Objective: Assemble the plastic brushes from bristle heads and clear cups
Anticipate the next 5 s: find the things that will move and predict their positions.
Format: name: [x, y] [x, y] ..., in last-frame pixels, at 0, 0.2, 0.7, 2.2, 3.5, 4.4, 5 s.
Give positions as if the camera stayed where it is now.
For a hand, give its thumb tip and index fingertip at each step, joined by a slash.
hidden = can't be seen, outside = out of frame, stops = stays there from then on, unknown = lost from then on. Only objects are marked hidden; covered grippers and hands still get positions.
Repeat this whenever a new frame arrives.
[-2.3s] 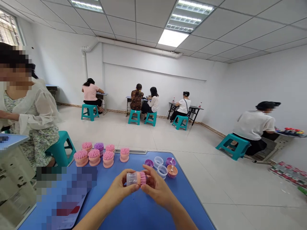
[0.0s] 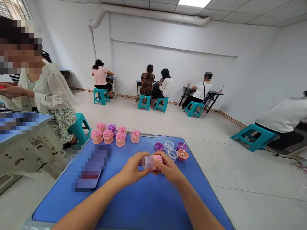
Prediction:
pink bristle head: [158, 162] [158, 162] [184, 146] [161, 161] [160, 161] [159, 164] [159, 164]
clear plastic cup: [149, 162] [149, 163] [181, 139] [152, 163] [149, 163] stops
peach plastic cap: hidden hidden [163, 166] [142, 164] stops
left hand: [150, 170]/[151, 157] [150, 169]/[152, 158] [152, 173]/[153, 158] [143, 171]/[144, 160] [147, 171]/[148, 158] stops
right hand: [154, 159]/[152, 159] [153, 160]/[152, 158] [190, 143]/[187, 139] [159, 164]/[155, 154] [156, 168]/[155, 153] [154, 171]/[154, 155] [154, 171]/[154, 155]

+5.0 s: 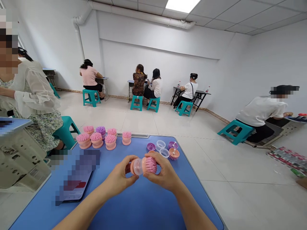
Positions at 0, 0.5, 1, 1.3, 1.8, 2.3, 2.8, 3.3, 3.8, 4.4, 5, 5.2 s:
pink bristle head: [149, 166] [152, 160] [150, 162] [149, 162] [151, 160] [152, 161] [153, 162] [150, 162] stops
clear plastic cup: [138, 167] [142, 165] [142, 165] [143, 165] [142, 162] [141, 163] [141, 163] [140, 162] [141, 164] stops
left hand: [138, 176]/[140, 161] [139, 177]/[140, 160] [139, 178]/[137, 158] [139, 178]/[139, 158] [139, 171]/[138, 156] [139, 172]/[139, 156] [139, 173]/[138, 156] [140, 170]/[138, 155] [139, 168]/[140, 158] [139, 169]/[139, 158] [139, 168]/[139, 165] [138, 175]/[139, 159]
right hand: [145, 174]/[144, 157] [148, 161]/[147, 160] [151, 157]/[146, 163] [149, 158]/[146, 164] [147, 160]/[147, 158] [147, 165]/[149, 159] [147, 166]/[149, 159] [146, 171]/[146, 156] [146, 174]/[145, 157] [146, 174]/[145, 157] [143, 173]/[143, 157] [145, 161]/[144, 166]

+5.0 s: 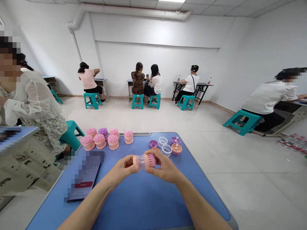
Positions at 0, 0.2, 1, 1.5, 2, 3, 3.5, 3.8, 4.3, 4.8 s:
pink bristle head: [150, 162] [151, 160] [151, 160] [153, 164] [150, 159] [126, 145] [125, 142] stops
clear plastic cup: [141, 162] [143, 163] [143, 162] [147, 165] [144, 163] [125, 150] [126, 147] stops
peach plastic cap: [135, 163] [138, 164] [138, 163] [142, 167] [139, 165] [125, 153] [126, 150] stops
pink bristle head: [177, 149] [177, 149] [177, 149] [177, 149] [177, 149] [177, 149] [177, 149] [177, 149] [177, 148] [188, 137]
left hand: [141, 165]/[142, 162] [142, 172]/[141, 157] [140, 171]/[140, 156] [142, 176]/[142, 159] [143, 173]/[142, 163] [128, 152]/[125, 151] [127, 150]/[121, 145] [130, 149]/[129, 148] [142, 158]/[143, 160] [152, 158]/[152, 153]
right hand: [146, 170]/[144, 154] [147, 158]/[147, 163] [148, 160]/[147, 159] [149, 158]/[148, 162] [148, 163]/[146, 155] [151, 157]/[147, 151] [181, 138]/[178, 136] [181, 142]/[183, 138] [174, 154]/[175, 146] [182, 137]/[188, 132]

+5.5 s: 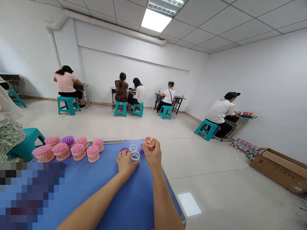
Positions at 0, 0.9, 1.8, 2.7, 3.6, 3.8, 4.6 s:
pink bristle head: [150, 143] [115, 168] [110, 172] [109, 169] [108, 172] [108, 176] [108, 172]
clear plastic cup: [135, 157] [103, 171] [100, 174] [100, 172] [101, 175] [101, 178] [102, 174]
left hand: [138, 160]/[133, 155] [108, 177]/[107, 164] [107, 178]/[109, 171] [107, 178]/[109, 166] [107, 182]/[108, 166] [107, 186]/[110, 167] [108, 181]/[109, 167]
right hand: [145, 144]/[150, 138] [116, 176]/[111, 160] [108, 180]/[107, 167] [111, 171]/[110, 163] [110, 170]/[110, 164] [106, 173]/[106, 178] [108, 176]/[108, 167]

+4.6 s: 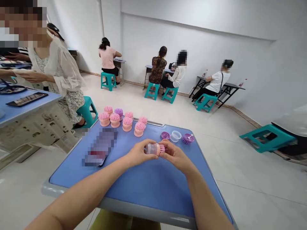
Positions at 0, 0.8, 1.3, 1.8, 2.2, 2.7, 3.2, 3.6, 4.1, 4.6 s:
pink bristle head: [160, 149] [162, 151] [170, 146] [198, 134] [201, 136] [173, 145] [165, 148] [167, 147] stops
clear plastic cup: [152, 149] [152, 150] [158, 146] [196, 128] [197, 129] [163, 145] [156, 147] [157, 146] [159, 148] [158, 149]
peach plastic cap: [166, 142] [166, 142] [166, 142] [166, 142] [167, 144] [152, 147] [148, 147] [149, 145] [150, 146] [151, 148]
left hand: [158, 157]/[156, 145] [157, 161]/[156, 146] [158, 157]/[156, 137] [167, 149]/[161, 139] [170, 148]/[166, 142] [153, 153]/[152, 142] [154, 154]/[148, 142] [155, 151]/[151, 140] [155, 152]/[152, 141] [155, 154]/[152, 142]
right hand: [161, 153]/[157, 144] [160, 153]/[157, 147] [167, 147]/[166, 140] [206, 132]/[200, 132] [209, 132]/[201, 133] [172, 144]/[167, 141] [164, 148]/[160, 143] [165, 152]/[164, 140] [168, 155]/[166, 142] [166, 156]/[164, 143]

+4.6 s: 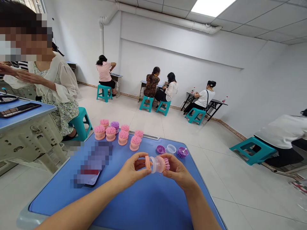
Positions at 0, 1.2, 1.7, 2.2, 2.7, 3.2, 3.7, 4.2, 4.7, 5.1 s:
pink bristle head: [164, 165] [163, 165] [163, 165] [162, 166] [161, 165] [158, 166] [157, 163] [159, 167] [159, 166] [158, 163]
left hand: [152, 171]/[149, 157] [153, 173]/[149, 159] [152, 172]/[150, 158] [151, 166]/[154, 159] [148, 174]/[150, 158] [149, 161]/[150, 172] [146, 170]/[149, 156] [150, 176]/[152, 162] [148, 175]/[151, 160] [148, 171]/[149, 158]
right hand: [163, 172]/[160, 158] [162, 173]/[160, 159] [160, 172]/[158, 158] [159, 174]/[157, 158] [158, 171]/[156, 160] [156, 175]/[153, 159] [155, 167]/[152, 162] [154, 161]/[150, 163] [154, 167]/[152, 161] [155, 168]/[154, 153]

